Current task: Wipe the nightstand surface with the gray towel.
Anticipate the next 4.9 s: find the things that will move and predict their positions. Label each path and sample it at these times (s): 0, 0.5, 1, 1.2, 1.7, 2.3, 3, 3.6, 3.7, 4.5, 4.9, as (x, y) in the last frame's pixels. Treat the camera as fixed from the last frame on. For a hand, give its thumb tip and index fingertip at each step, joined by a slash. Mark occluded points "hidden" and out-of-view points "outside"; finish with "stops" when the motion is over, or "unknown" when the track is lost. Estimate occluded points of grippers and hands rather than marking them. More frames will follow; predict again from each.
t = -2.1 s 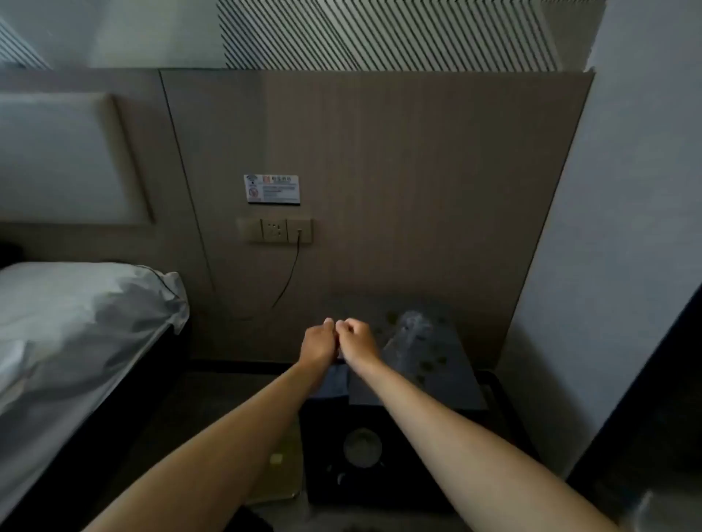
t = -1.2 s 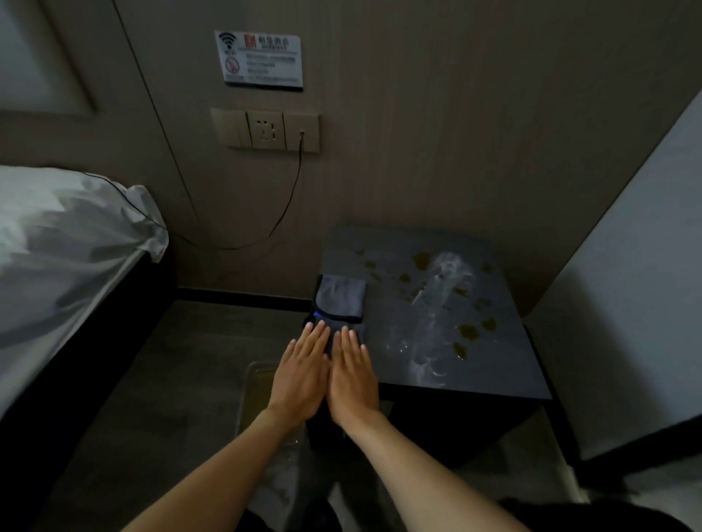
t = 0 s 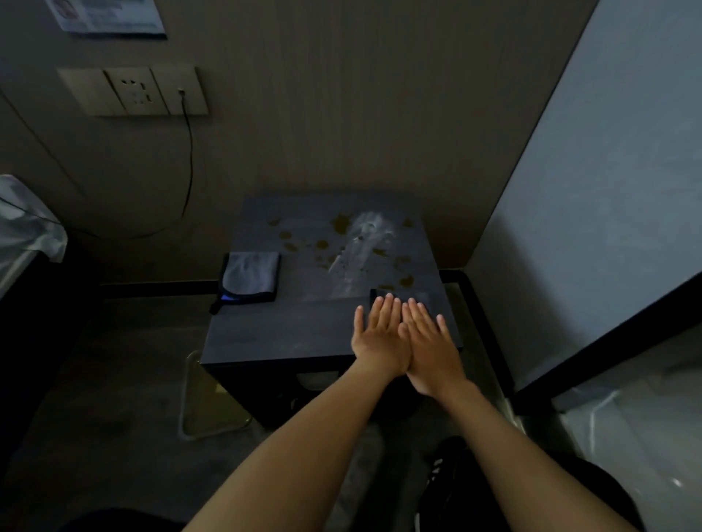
gray and blue towel with black trim: (400, 308) (428, 286) (360, 275) (349, 274) (319, 271) (258, 272) (232, 260) (289, 237) (307, 235) (414, 231) (390, 215)
gray and blue towel with black trim: (249, 276) (249, 276) (249, 276) (249, 276) (243, 282) (228, 322) (234, 314) stops
left hand: (400, 322)/(394, 295) (425, 294)/(419, 271) (347, 280)/(341, 255) (299, 271)/(291, 247) (262, 293)/(254, 275) (244, 328)/(245, 304) (222, 289)/(223, 273) (284, 255)/(278, 228) (304, 252)/(299, 225) (409, 247)/(408, 217) (383, 224)/(381, 203)
right hand: (402, 344)/(402, 305) (416, 314)/(425, 279) (354, 285)/(362, 261) (344, 285)/(351, 260) (314, 282)/(321, 257) (243, 277)/(258, 264) (232, 263)/(233, 249) (292, 241)/(290, 223) (312, 240)/(311, 222) (417, 241)/(419, 217) (391, 223)/(393, 201)

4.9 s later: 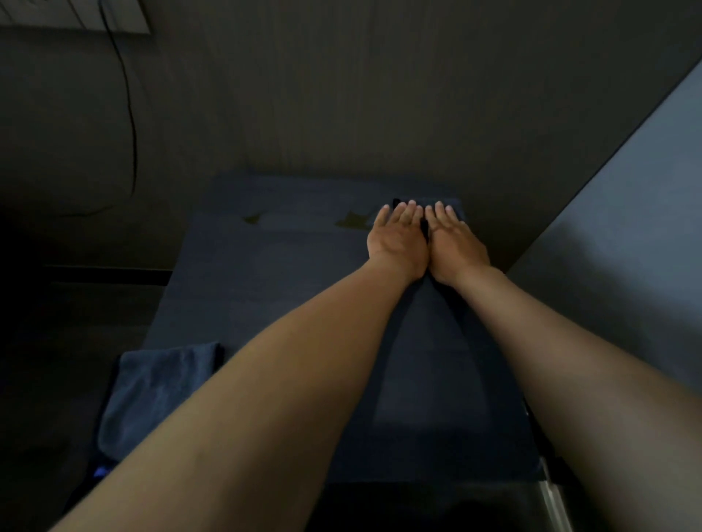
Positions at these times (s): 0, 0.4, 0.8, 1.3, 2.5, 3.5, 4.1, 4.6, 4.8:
gray and blue towel with black trim: (426, 218) (339, 211) (252, 210) (228, 190) (439, 193) (493, 374) (486, 465) (400, 414) (404, 375)
left hand: (418, 235)/(417, 202) (334, 226)/(332, 197) (245, 231)/(245, 200) (223, 210)/(218, 180) (440, 201)/(431, 176) (490, 400)/(484, 344) (481, 515)/(481, 440) (383, 453)/(390, 384) (387, 412)/(398, 343)
right hand: (429, 234)/(434, 200) (342, 223)/(349, 195) (253, 222)/(259, 191) (230, 207)/(235, 176) (444, 205)/(447, 177) (495, 391)/(500, 346) (482, 505)/(492, 438) (384, 468)/(403, 389) (387, 432)/(410, 347)

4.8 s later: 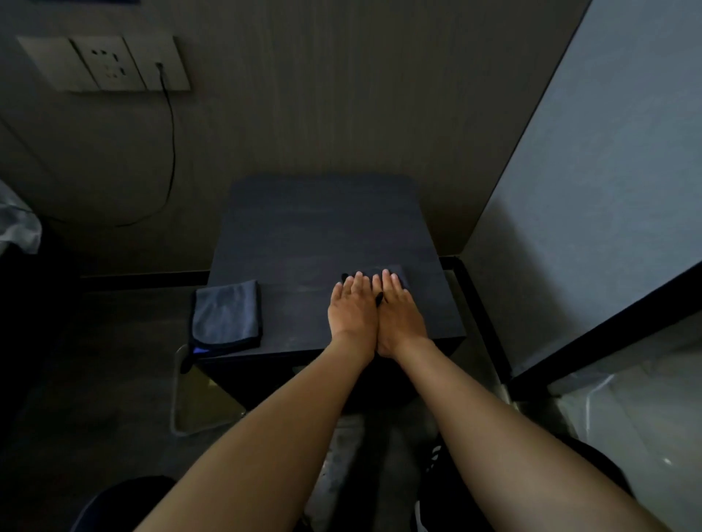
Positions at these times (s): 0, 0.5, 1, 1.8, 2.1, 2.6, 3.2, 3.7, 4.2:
gray and blue towel with black trim: (375, 287) (366, 216) (345, 175) (324, 262) (321, 305) (296, 306) (283, 248) (249, 247) (246, 231)
left hand: (366, 310)/(368, 266) (357, 231)/(358, 201) (339, 181)/(335, 176) (313, 277)/(310, 244) (312, 324)/(310, 289) (292, 328)/(291, 291) (282, 269)/(281, 232) (232, 250)/(234, 248) (230, 234)/(230, 226)
right hand: (369, 327)/(378, 271) (359, 251)/(369, 206) (346, 201)/(352, 166) (315, 306)/(331, 249) (313, 353)/(330, 292) (289, 358)/(300, 294) (282, 285)/(289, 232) (245, 262)/(252, 234) (239, 255)/(247, 218)

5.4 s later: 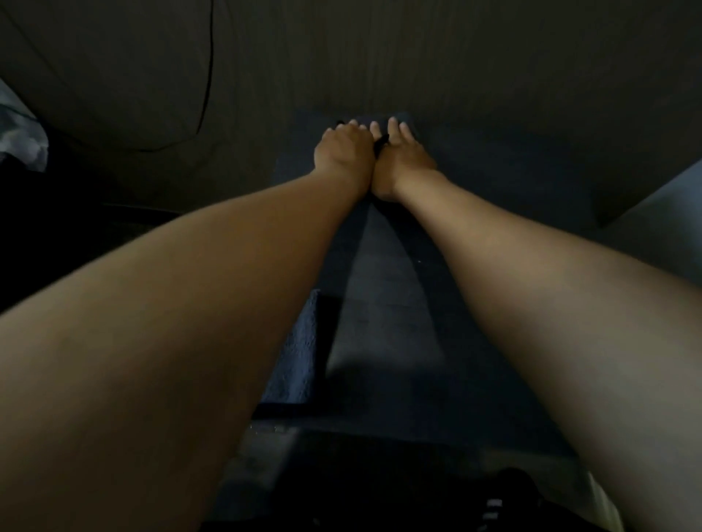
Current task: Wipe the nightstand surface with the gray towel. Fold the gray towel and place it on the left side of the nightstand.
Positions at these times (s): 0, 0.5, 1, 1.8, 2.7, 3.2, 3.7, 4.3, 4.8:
gray and blue towel with black trim: (376, 133) (406, 236) (418, 368) (437, 513) outside outside outside outside (606, 462)
left hand: (362, 148)/(361, 119) (389, 256)/(391, 216) (399, 397)/(403, 339) (440, 467)/(422, 458) (494, 510)/(432, 489) (419, 528)/(401, 460) outside/(407, 513) outside outside/(395, 375)
right hand: (369, 177)/(377, 120) (388, 282)/(407, 216) (403, 419)/(423, 340) outside/(463, 470) outside outside/(494, 474) outside/(457, 439) unknown

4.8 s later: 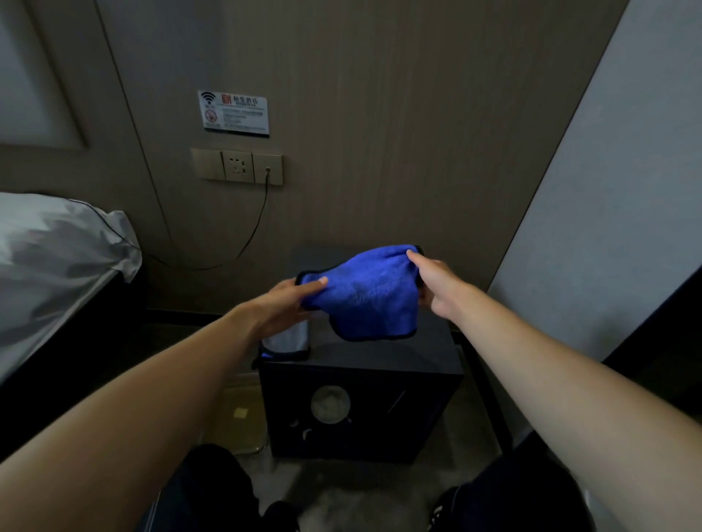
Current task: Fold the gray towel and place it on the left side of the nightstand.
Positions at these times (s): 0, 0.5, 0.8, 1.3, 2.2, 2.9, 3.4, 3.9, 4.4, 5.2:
gray and blue towel with black trim: (367, 293) (353, 309) (358, 311) (359, 312) (328, 320) (359, 322) (364, 320) (369, 319) (387, 310) (410, 277)
left hand: (332, 283)/(330, 287) (310, 300)/(295, 265) (310, 312)/(313, 278) (310, 299)/(306, 301) (334, 274)/(331, 275) (357, 292)/(343, 289) (352, 297)/(351, 288) (354, 304)/(348, 305) (372, 298)/(366, 297) (400, 271)/(393, 262)
right hand: (405, 253)/(398, 262) (401, 274)/(404, 269) (404, 299)/(401, 271) (415, 299)/(413, 301) (338, 323)/(333, 318) (374, 294)/(364, 292) (376, 301)/(385, 279) (390, 294)/(386, 305) (399, 302)/(402, 295) (421, 269)/(422, 266)

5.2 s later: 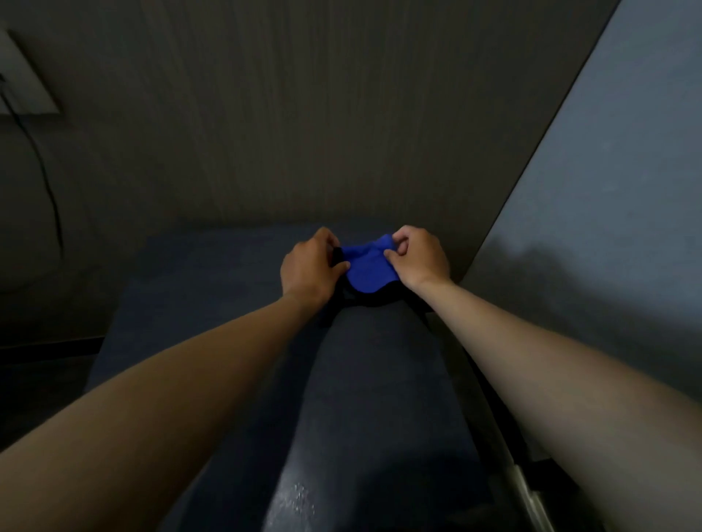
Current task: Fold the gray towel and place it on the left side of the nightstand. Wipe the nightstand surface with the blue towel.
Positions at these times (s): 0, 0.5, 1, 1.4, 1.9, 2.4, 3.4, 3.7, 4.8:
gray and blue towel with black trim: (367, 269) (371, 239) stops
gray and blue towel with black trim: outside outside outside outside outside (44, 527) (341, 457) (432, 447) (391, 329)
left hand: (348, 262)/(334, 246) (346, 223)/(347, 224) (344, 223)/(348, 215) (310, 234)/(308, 226) (117, 457)/(121, 443) outside/(44, 466) (351, 492)/(323, 422) (436, 483)/(411, 407) (386, 365)/(376, 304)
right hand: (387, 250)/(388, 245) (386, 224)/(388, 214) (380, 218)/(385, 199) (324, 236)/(326, 220) (157, 448)/(159, 417) (36, 526)/(79, 446) (346, 477)/(350, 416) (445, 470)/(439, 406) (392, 342)/(399, 306)

